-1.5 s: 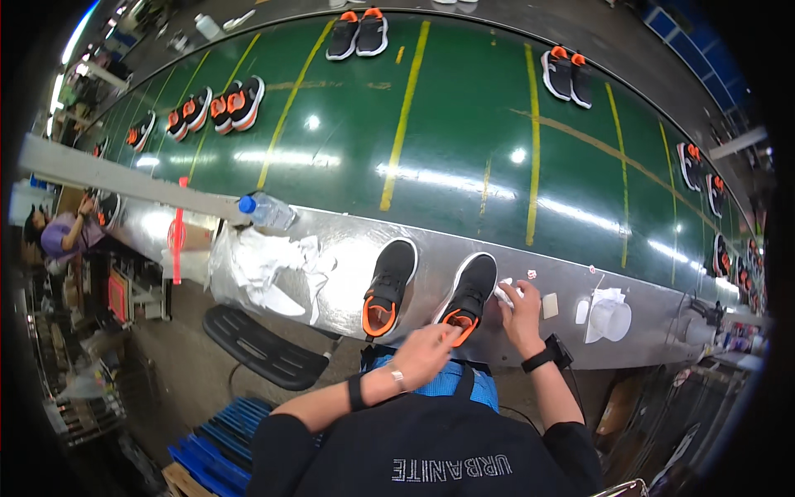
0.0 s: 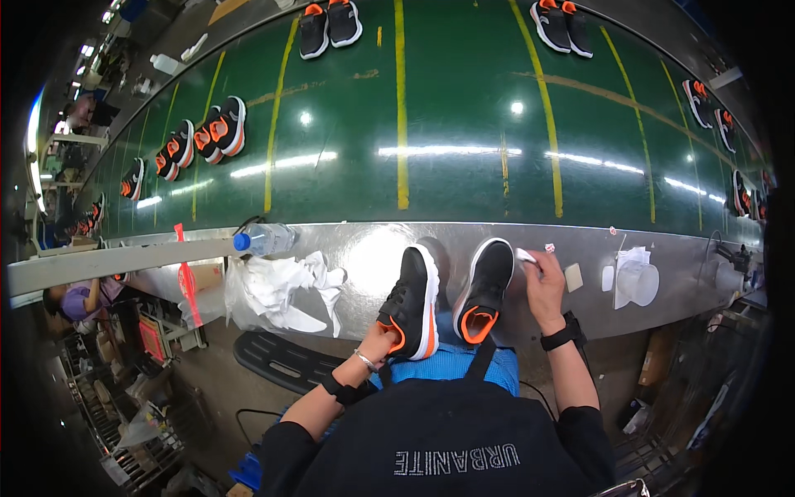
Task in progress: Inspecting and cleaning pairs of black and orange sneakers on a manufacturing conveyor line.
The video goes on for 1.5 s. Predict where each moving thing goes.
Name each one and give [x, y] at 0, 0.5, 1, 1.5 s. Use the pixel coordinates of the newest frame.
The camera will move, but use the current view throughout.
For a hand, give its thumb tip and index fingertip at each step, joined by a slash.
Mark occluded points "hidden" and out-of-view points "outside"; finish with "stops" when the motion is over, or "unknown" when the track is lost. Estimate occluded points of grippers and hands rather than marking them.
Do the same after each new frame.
black and orange sneaker: [411, 302] [419, 309] [421, 315] [442, 283]
small white wiping cloth: [525, 257] [430, 256] [415, 254] [537, 276]
left hand: [396, 332]/[403, 321] [404, 336]/[412, 325] [408, 336]/[415, 330] [416, 315]/[415, 285]
right hand: [532, 263]/[531, 253] [432, 259]/[430, 254] [426, 253]/[420, 248] [540, 277]/[542, 264]

